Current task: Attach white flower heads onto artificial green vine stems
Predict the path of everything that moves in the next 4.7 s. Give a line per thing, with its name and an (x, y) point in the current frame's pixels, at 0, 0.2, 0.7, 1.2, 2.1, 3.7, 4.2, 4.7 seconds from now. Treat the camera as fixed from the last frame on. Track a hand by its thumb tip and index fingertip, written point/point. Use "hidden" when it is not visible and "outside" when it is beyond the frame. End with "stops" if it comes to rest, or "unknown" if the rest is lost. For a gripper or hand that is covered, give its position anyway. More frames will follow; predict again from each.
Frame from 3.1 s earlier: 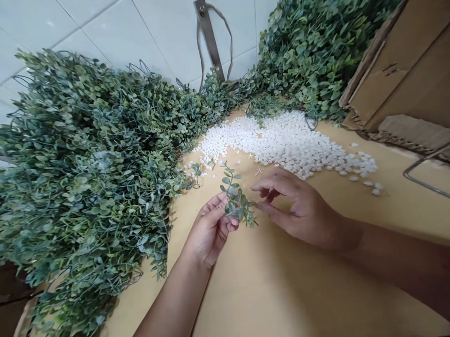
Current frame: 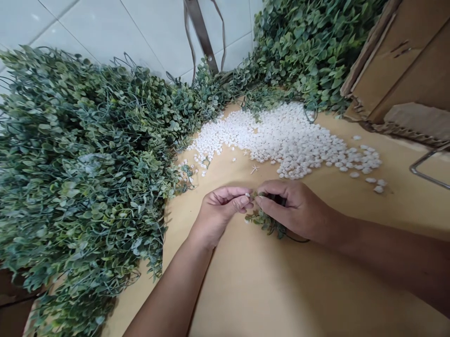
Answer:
green artificial vine sprig: (269, 219) (269, 217) (268, 217) (268, 218) (245, 197) (254, 216) (264, 219) (272, 225)
small white flower head: (247, 221) (247, 219) (247, 219) (246, 218) hidden (252, 241) (268, 252) hidden
left hand: (256, 199)/(250, 194) (255, 199)/(251, 194) (257, 198)/(251, 193) (258, 199)/(251, 195) (240, 185)/(230, 180) (250, 187)/(243, 193) (248, 185)/(250, 191) (204, 178)/(206, 169)
right hand: (256, 198)/(265, 214) (256, 197)/(267, 213) (256, 200)/(265, 215) (255, 199)/(258, 213) (248, 212)/(255, 203) (257, 207)/(254, 213) (247, 198)/(247, 201) (254, 199)/(265, 217)

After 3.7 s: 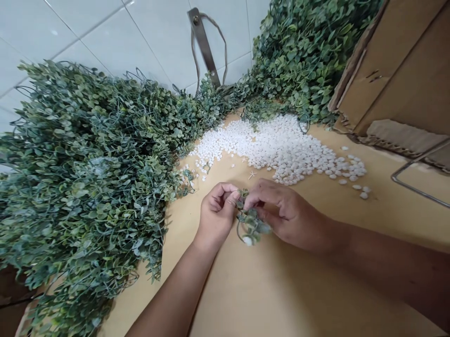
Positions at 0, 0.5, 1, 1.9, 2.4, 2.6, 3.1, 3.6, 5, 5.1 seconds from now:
green artificial vine sprig: (250, 217) (258, 220) (266, 227) (270, 220) (272, 219) (273, 218) (274, 218) stops
small white flower head: (247, 241) (262, 251) hidden hidden hidden hidden hidden hidden hidden hidden
small white flower head: hidden hidden (204, 178) (243, 193) (245, 194) (248, 196) (249, 196) (249, 195) hidden hidden
left hand: (246, 191)/(240, 196) (245, 189)/(247, 195) (204, 183)/(206, 174) (249, 196)/(246, 192) (249, 195)/(250, 192) (253, 197)/(251, 193) (256, 196)/(252, 194) (256, 197)/(249, 194) (259, 203)/(252, 201) (259, 203)/(252, 201)
right hand: (252, 209)/(249, 215) (243, 200)/(243, 204) (250, 202)/(260, 219) (257, 203)/(266, 218) (256, 204)/(268, 218) (256, 203)/(269, 215) stops

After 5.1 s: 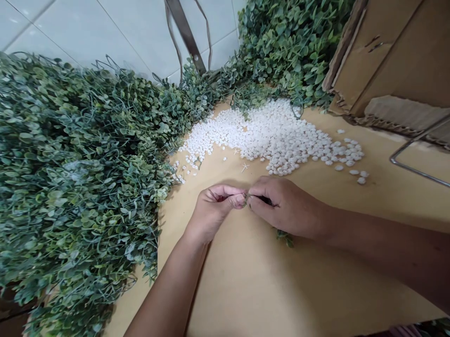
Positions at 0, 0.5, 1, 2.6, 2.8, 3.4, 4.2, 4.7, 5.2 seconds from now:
green artificial vine sprig: hidden hidden hidden (139, 191) (152, 181) (168, 187) (224, 219) (225, 211) (230, 202)
small white flower head: hidden hidden hidden hidden hidden hidden hidden (182, 191) (205, 188)
left hand: (251, 198)/(244, 196) (253, 201)/(245, 199) (258, 203)/(247, 198) (241, 185)/(240, 193) (230, 182)/(232, 183) (237, 188)/(240, 173) (173, 200)/(181, 193) (179, 193)/(184, 195) (210, 190)/(209, 184)
right hand: (250, 199)/(265, 209) (251, 200)/(265, 211) (252, 199)/(263, 211) (184, 187)/(194, 190) (164, 178)/(170, 177) (170, 176)/(175, 175) (202, 191)/(218, 184) (225, 200)/(221, 197) (215, 187)/(223, 186)

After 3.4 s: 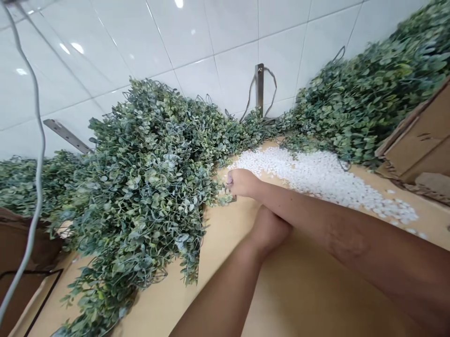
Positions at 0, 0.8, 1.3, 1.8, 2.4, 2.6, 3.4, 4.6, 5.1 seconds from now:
green artificial vine sprig: (225, 194) (312, 227) (287, 227) (300, 219) (298, 219) (298, 219) (296, 218) stops
small white flower head: hidden hidden (233, 201) (267, 203) (267, 200) (267, 200) (266, 200) (268, 203) (268, 203)
left hand: (296, 211)/(299, 199) (226, 206)/(231, 203) (230, 202)/(233, 205) (275, 206)/(268, 201) (274, 201)/(269, 200) (274, 201)/(269, 199) (275, 203)/(265, 199) (275, 206)/(268, 202) (276, 206)/(269, 201)
right hand: (224, 185)/(227, 186) (279, 202)/(279, 203) (277, 220)/(273, 216) (274, 205)/(279, 206) (273, 203)/(278, 207) (273, 203)/(277, 209) (271, 201)/(277, 207) (273, 204)/(281, 210) (271, 205)/(281, 209)

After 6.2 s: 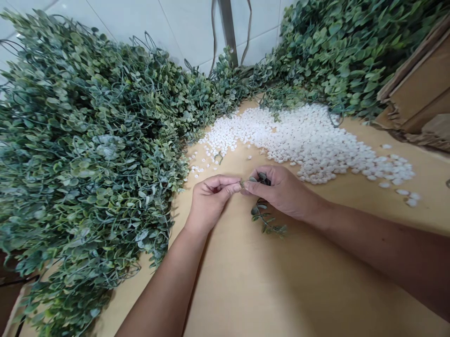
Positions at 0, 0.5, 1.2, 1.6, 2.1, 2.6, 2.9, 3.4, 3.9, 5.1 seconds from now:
green artificial vine sprig: (262, 206) (261, 206) (259, 206) (260, 204) (261, 194) (265, 197) (252, 196) (253, 193) (256, 199) (245, 197)
small white flower head: hidden hidden hidden (241, 180) hidden hidden hidden hidden (291, 221) (269, 230)
left hand: (248, 185)/(240, 182) (249, 187)/(241, 184) (255, 188)/(244, 185) (251, 181)/(244, 181) (261, 221)/(273, 205) (246, 189)/(242, 193) (248, 188)/(242, 184) (248, 182)/(242, 181) (240, 188)/(237, 181) (238, 178)/(233, 182)
right hand: (243, 185)/(251, 192) (244, 186)/(250, 193) (245, 186)/(249, 192) (245, 181)/(252, 186) (249, 170)/(259, 174) (262, 147)/(278, 179) (242, 194)/(246, 187) (248, 191)/(242, 186) (247, 191)/(244, 191) (244, 175)/(250, 189)

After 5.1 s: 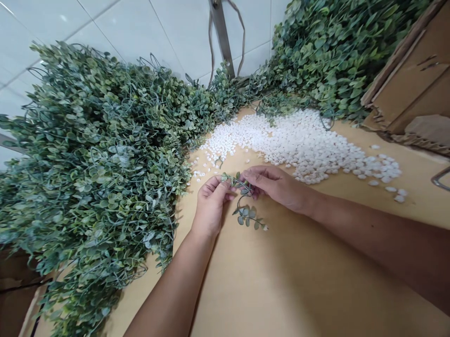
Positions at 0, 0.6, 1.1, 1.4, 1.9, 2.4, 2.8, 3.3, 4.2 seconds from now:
green artificial vine sprig: (243, 198) (262, 193) (248, 188) (250, 188) (267, 208) (265, 213) (266, 207) stops
small white flower head: (265, 227) (305, 209) (261, 210) (264, 208) (302, 218) (301, 218) (301, 217) (295, 223) (296, 225)
small white flower head: hidden hidden hidden hidden (199, 179) (214, 180) (227, 178) (233, 182) (235, 182)
left hand: (236, 180)/(232, 184) (240, 186)/(238, 189) (234, 187)/(232, 188) (244, 201)/(243, 201) (196, 184)/(201, 182) (219, 180)/(214, 179) (232, 181)/(228, 177) (242, 184)/(236, 181) (242, 185)/(237, 181)
right hand: (241, 177)/(248, 190) (240, 173)/(248, 183) (246, 175)/(254, 175) (245, 171)/(255, 175) (241, 185)/(248, 188) (242, 196)/(248, 200) (237, 188)/(247, 189) (242, 182)/(248, 186) (244, 181)/(249, 185)

